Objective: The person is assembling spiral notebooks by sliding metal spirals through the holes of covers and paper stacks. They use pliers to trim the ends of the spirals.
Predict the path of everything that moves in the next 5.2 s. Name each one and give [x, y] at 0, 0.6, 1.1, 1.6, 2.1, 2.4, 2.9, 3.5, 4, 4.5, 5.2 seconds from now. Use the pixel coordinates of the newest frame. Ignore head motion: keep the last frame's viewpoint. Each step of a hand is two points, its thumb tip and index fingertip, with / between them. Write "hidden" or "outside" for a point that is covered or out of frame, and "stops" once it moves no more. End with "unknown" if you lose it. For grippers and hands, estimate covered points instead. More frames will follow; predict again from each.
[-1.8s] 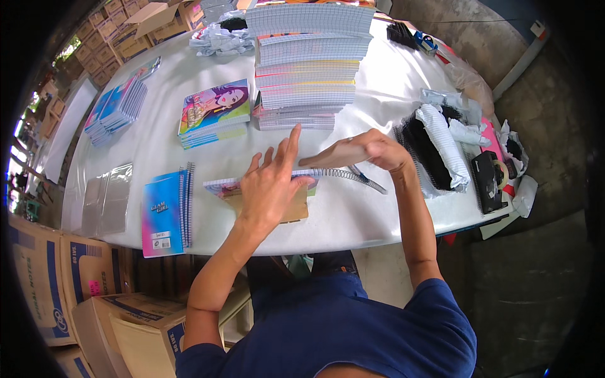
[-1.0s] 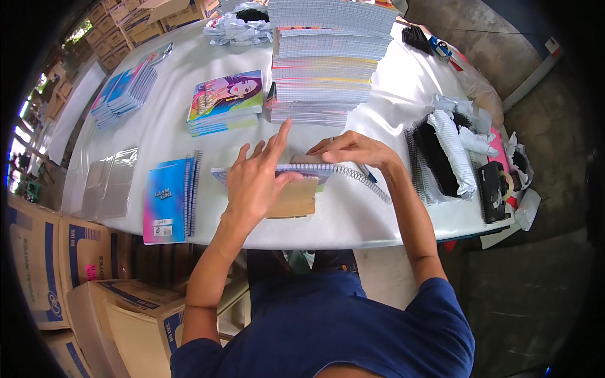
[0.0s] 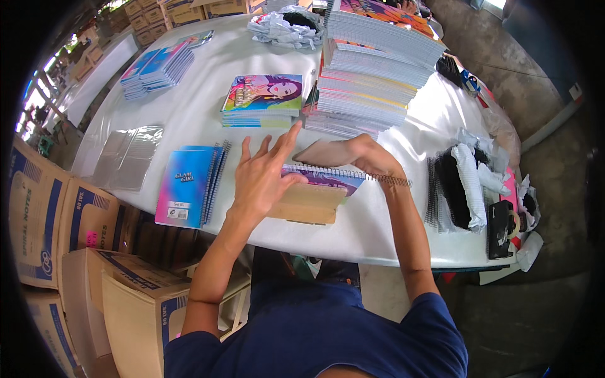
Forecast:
colorful Glam Girl notebook: [310, 179] [305, 177] [307, 177] [289, 157] [294, 159] [292, 159] [289, 159] [205, 142] [217, 160] [188, 185] [181, 179]
brown rectangular pad: [324, 154] [296, 161] [291, 149] [351, 171] [346, 161] stops
blue-handled pliers: [395, 187] [395, 187] [395, 187] [395, 187] [384, 176] [351, 225] [338, 223] [379, 167] [383, 175] stops
black metal spiral: [344, 173] [320, 171] [311, 167] [301, 136] [331, 174] [329, 169] [327, 170] [209, 149] [205, 161] [163, 186] hidden
left hand: [304, 182]/[300, 122] [277, 174]/[237, 129] [270, 172]/[228, 133] [230, 118]/[242, 109] [317, 205]/[318, 171] [309, 202]/[315, 169] [312, 201]/[312, 169] [190, 186]/[187, 152] [148, 200]/[155, 151] [142, 186]/[136, 172] [272, 118]/[274, 94]
right hand: [353, 140]/[330, 151] [308, 160]/[305, 161] [318, 133]/[299, 148] [349, 181]/[350, 154] [380, 188]/[383, 170] [343, 232]/[340, 207] [337, 230]/[331, 207] [380, 174]/[380, 161] [253, 169]/[263, 122] [205, 207]/[197, 201] [314, 193]/[308, 189]

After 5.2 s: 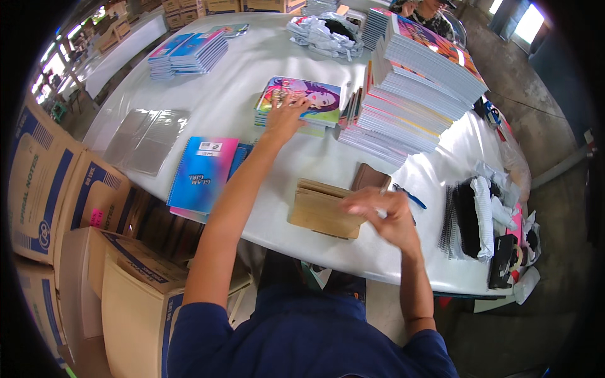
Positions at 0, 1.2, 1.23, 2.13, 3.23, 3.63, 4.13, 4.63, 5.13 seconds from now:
colorful Glam Girl notebook: [302, 98] [367, 189] [364, 189] [341, 193] [317, 188] [315, 188] [317, 189] [324, 197] [322, 190]
black metal spiral: hidden hidden hidden [442, 210] [423, 212] [434, 212] [428, 219] [437, 223] [419, 229]
left hand: [304, 124]/[310, 100] [326, 179]/[333, 164] [323, 181]/[327, 161] [270, 178]/[242, 144] [390, 210]/[399, 184] [388, 211]/[400, 185] [383, 215]/[401, 191] [375, 226]/[400, 205] [382, 215]/[406, 189]
right hand: [352, 210]/[346, 205] [387, 213]/[391, 198] [385, 214]/[390, 198] [450, 191]/[451, 192] [402, 211]/[398, 202] [406, 207]/[402, 194] [404, 216]/[403, 206] [400, 229]/[397, 222] [406, 225]/[407, 211]

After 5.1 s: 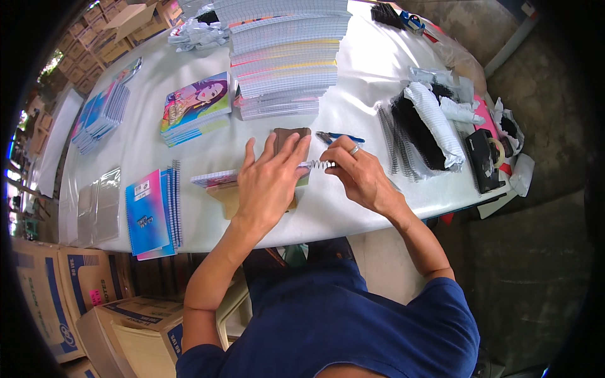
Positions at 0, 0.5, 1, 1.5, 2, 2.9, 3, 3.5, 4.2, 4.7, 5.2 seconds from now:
colorful Glam Girl notebook: [233, 179] [248, 175] [228, 178] [269, 168] [261, 170] [262, 171] [262, 169] [257, 172] [260, 169] [238, 157] [230, 159]
brown rectangular pad: [290, 139] [284, 137] [314, 130] [306, 139] [294, 142] [267, 140] [253, 154] [238, 150] [215, 147] [230, 150] [247, 153]
blue-handled pliers: [337, 138] [337, 138] [337, 138] [337, 138] [337, 138] [337, 138] [337, 138] [337, 138] [337, 138] [337, 138] [320, 154]
black metal spiral: [348, 168] [336, 161] [336, 157] [325, 157] [318, 158] [300, 155] [297, 154] [272, 157] [253, 160] [230, 136] [263, 160]
left hand: [301, 172]/[309, 135] [325, 172]/[323, 128] [301, 168]/[287, 114] [287, 171]/[268, 113] [281, 171]/[260, 112] [258, 175]/[228, 119] [255, 176]/[224, 121] [232, 177]/[177, 134] [215, 177]/[168, 153] [160, 152]/[174, 133] [260, 199]/[250, 165]
right hand: [332, 170]/[323, 156] [303, 149]/[294, 138] [322, 135]/[304, 131] [323, 135]/[294, 138] [316, 127]/[289, 134] [278, 128]/[265, 139] [273, 132]/[268, 143] [249, 150]/[247, 149] [231, 144]/[229, 150] [283, 158]/[268, 135] [328, 166]/[321, 144]

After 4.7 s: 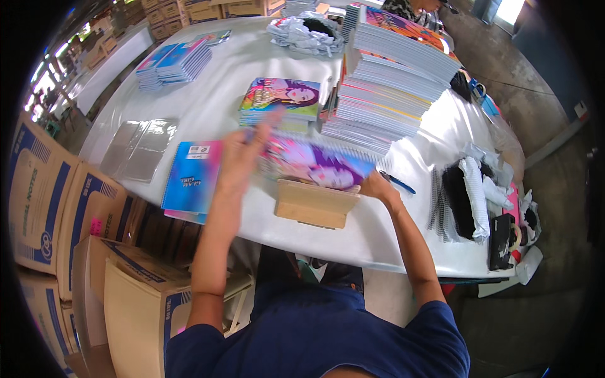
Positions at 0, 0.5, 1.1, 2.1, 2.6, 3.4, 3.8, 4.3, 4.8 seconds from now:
colorful Glam Girl notebook: [312, 164] [303, 163] [301, 163] [193, 176] stops
colorful Glam Girl notebook: [283, 96] [283, 96] [283, 96] [283, 96] [282, 99] [280, 120] [343, 170] [324, 185] [319, 185]
brown rectangular pad: [332, 157] [346, 166] stops
blue-handled pliers: [396, 182] [391, 191] [359, 219] [392, 178] [415, 184] stops
black metal spiral: [326, 145] [341, 177] [340, 173] hidden hidden hidden hidden hidden hidden
left hand: [260, 126]/[270, 117] [321, 209]/[330, 176] [319, 202]/[328, 173] [263, 164]/[260, 121] [283, 127]/[289, 98] [255, 130]/[241, 111] [306, 164]/[316, 144] [293, 193]/[277, 151] [291, 201]/[290, 172]
right hand: [342, 182]/[338, 156] [380, 204]/[383, 183] [340, 230]/[338, 213] [378, 177]/[382, 162] [363, 164]/[360, 153] [325, 140]/[324, 123] [374, 195]/[376, 182] [348, 210]/[359, 189] [426, 179]/[435, 178]

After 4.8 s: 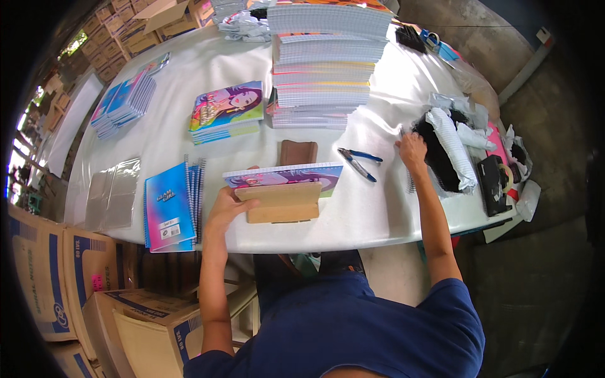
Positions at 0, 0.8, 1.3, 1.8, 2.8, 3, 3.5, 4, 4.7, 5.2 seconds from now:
colorful Glam Girl notebook: [285, 180] [295, 177] [253, 180] [264, 184] [274, 182] [275, 179] [284, 179] [284, 180] [275, 180] [280, 181]
brown rectangular pad: [298, 153] [298, 153] [298, 153] [298, 153] [318, 161] [313, 161] [301, 161] [300, 154] [284, 142] [262, 161]
black metal spiral: [407, 156] [393, 151] [367, 173] [360, 186] [354, 177] [348, 169] [335, 168] [328, 168] [292, 166] [278, 173]
left hand: [260, 204]/[253, 175] [286, 177]/[259, 118] [322, 179]/[323, 147] [334, 188]/[336, 152] [316, 185]/[305, 126] [310, 184]/[300, 125] [296, 183]/[284, 126] [280, 184]/[266, 127] [254, 177]/[206, 138] [241, 177]/[212, 148]
right hand: [398, 141]/[407, 137] [378, 141]/[372, 137] [343, 171]/[336, 169] [341, 182]/[345, 183] [344, 160]/[328, 158] [337, 159]/[322, 159] [320, 154]/[316, 162] [309, 155]/[302, 159] [284, 145]/[282, 153] [266, 141]/[271, 156]

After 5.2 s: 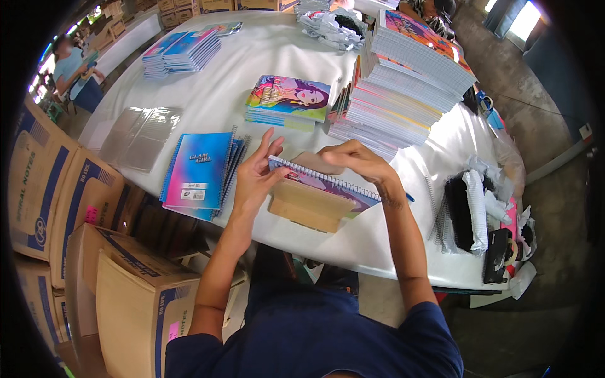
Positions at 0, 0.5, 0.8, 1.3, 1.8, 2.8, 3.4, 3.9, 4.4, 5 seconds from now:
colorful Glam Girl notebook: [322, 186] [325, 183] [285, 139] [297, 164] [296, 163] [232, 150] [192, 165] stops
colorful Glam Girl notebook: [289, 95] [289, 95] [289, 95] [289, 95] [289, 95] [289, 95] [289, 95] [290, 97] [325, 148] [320, 181]
brown rectangular pad: [318, 163] [336, 167] [350, 167] stops
blue-handled pliers: [409, 197] [409, 197] [389, 191] [388, 202] [348, 236] [394, 193] stops
black metal spiral: [328, 179] [331, 175] [295, 113] [337, 174] [336, 174] [205, 131] hidden hidden hidden hidden
left hand: [291, 170]/[270, 130] [289, 162]/[285, 135] [249, 124]/[258, 97] [327, 201]/[330, 170] [320, 203]/[331, 175] [164, 148]/[169, 120] [253, 141]/[252, 108] [289, 125]/[292, 104] [271, 133]/[278, 114] [289, 182]/[276, 149]
right hand: [330, 146]/[325, 161] [329, 171]/[328, 164] [380, 204]/[391, 182] [379, 211]/[382, 191] [343, 237]/[335, 222] [269, 172]/[269, 141] [236, 231]/[223, 207] [333, 132]/[327, 138] [366, 166]/[365, 152] [351, 210]/[354, 192]

